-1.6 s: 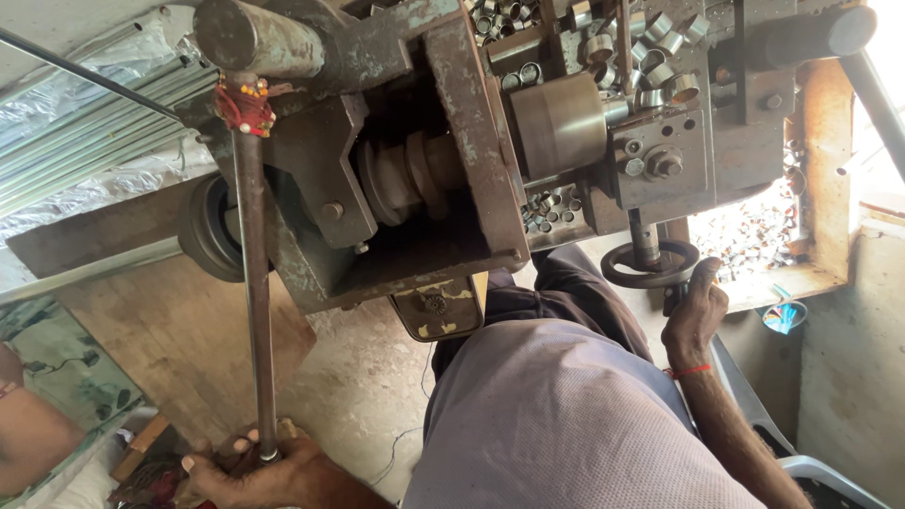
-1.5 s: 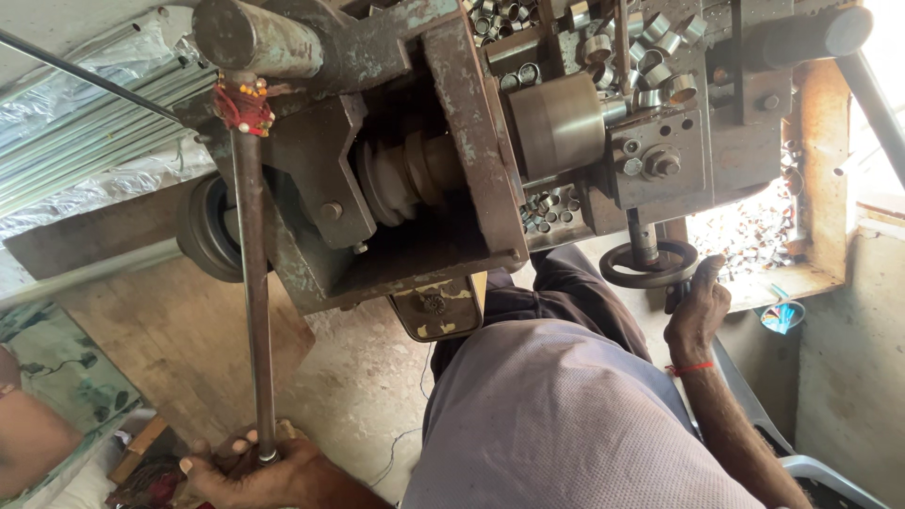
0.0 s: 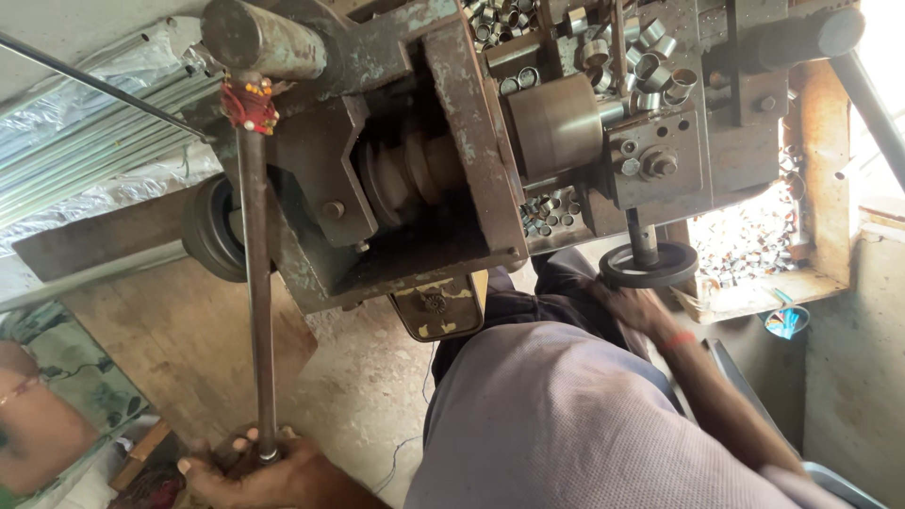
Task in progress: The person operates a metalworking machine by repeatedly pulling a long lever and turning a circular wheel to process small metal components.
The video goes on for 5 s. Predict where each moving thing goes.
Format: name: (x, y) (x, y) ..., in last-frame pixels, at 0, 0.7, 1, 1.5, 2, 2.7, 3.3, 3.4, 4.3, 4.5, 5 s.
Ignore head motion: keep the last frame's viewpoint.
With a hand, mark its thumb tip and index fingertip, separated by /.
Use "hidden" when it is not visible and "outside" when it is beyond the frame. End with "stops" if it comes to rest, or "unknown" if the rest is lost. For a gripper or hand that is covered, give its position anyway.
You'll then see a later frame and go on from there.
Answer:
left hand: (240, 423)/(191, 466) (249, 415)/(188, 454) (245, 418)/(192, 458) (261, 411)/(186, 456) (251, 416)/(189, 464) (255, 427)/(200, 465) (189, 458)/(212, 442) (181, 462)/(207, 442) (184, 464)/(208, 440) (245, 417)/(184, 457) (185, 467)/(207, 447)
right hand: (594, 288)/(608, 292) (700, 261)/(660, 280) (725, 254)/(674, 277) (670, 273)/(654, 298) (639, 297)/(623, 304) (675, 274)/(672, 268) (713, 258)/(669, 276) (718, 256)/(670, 278) (636, 263)/(636, 263) (657, 296)/(638, 297) (600, 288)/(605, 294)

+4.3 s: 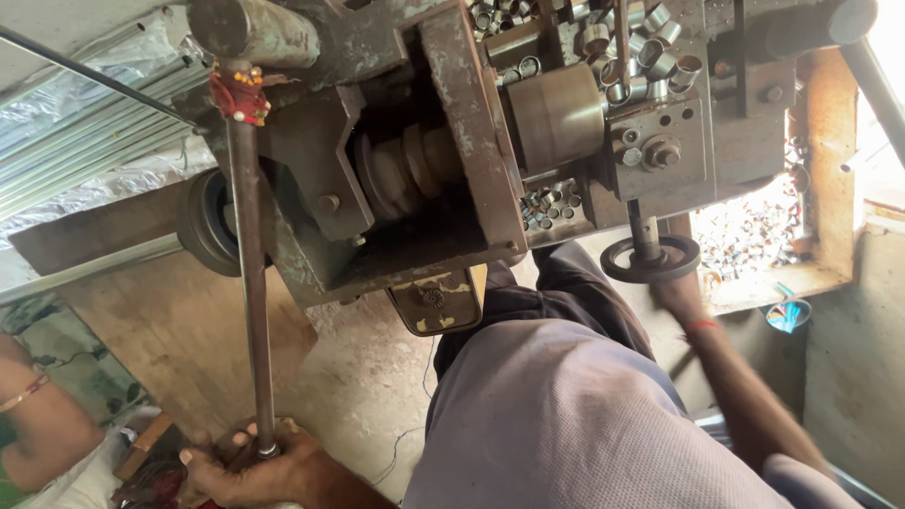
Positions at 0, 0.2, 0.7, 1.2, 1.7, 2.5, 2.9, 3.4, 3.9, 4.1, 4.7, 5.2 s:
left hand: (186, 458)/(209, 434) (246, 411)/(186, 451) (187, 461)/(209, 441) (242, 423)/(200, 459) (190, 462)/(206, 441) (180, 462)/(205, 439) (187, 465)/(213, 443) (178, 462)/(208, 440) (182, 458)/(208, 443) (183, 458)/(222, 447) (185, 461)/(209, 445) (187, 461)/(213, 440)
right hand: (639, 257)/(639, 257) (660, 291)/(641, 292) (603, 282)/(607, 289) (637, 289)/(627, 299) (727, 252)/(674, 273) (645, 251)/(643, 257) (629, 268)/(620, 259) (671, 270)/(660, 265) (706, 258)/(662, 278) (727, 252)/(675, 278) (692, 258)/(665, 292) (676, 290)/(649, 292)

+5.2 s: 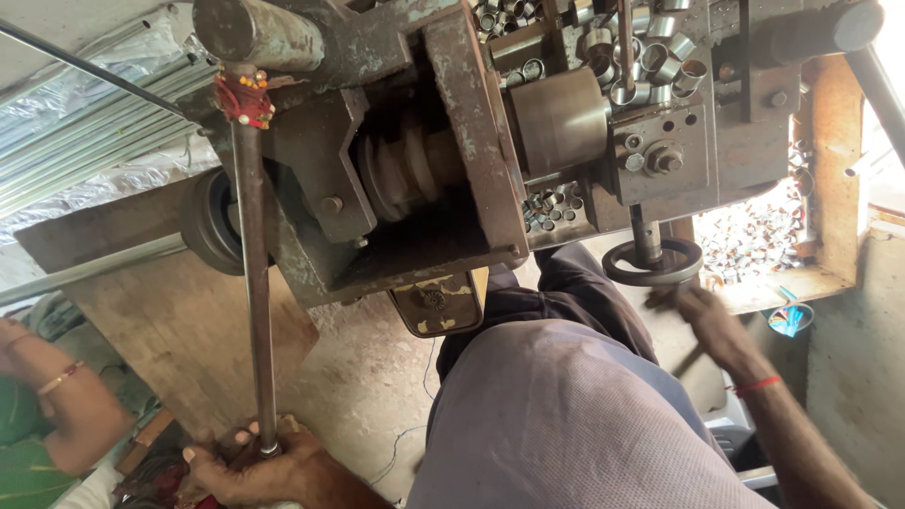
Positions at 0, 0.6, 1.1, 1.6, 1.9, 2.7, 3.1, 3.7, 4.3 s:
left hand: (189, 456)/(215, 435) (222, 442)/(190, 463) (186, 457)/(215, 435) (186, 454)/(208, 436) (185, 455)/(224, 439) (200, 454)/(218, 436) (184, 452)/(210, 436) (185, 450)/(219, 436) (187, 451)/(208, 434)
right hand: (679, 292)/(651, 295) (631, 289)/(627, 287) (667, 269)/(646, 290) (733, 251)/(682, 276) (731, 247)/(687, 283) (630, 271)/(627, 266) (652, 291)/(643, 286) (705, 265)/(664, 285) (738, 249)/(691, 283)

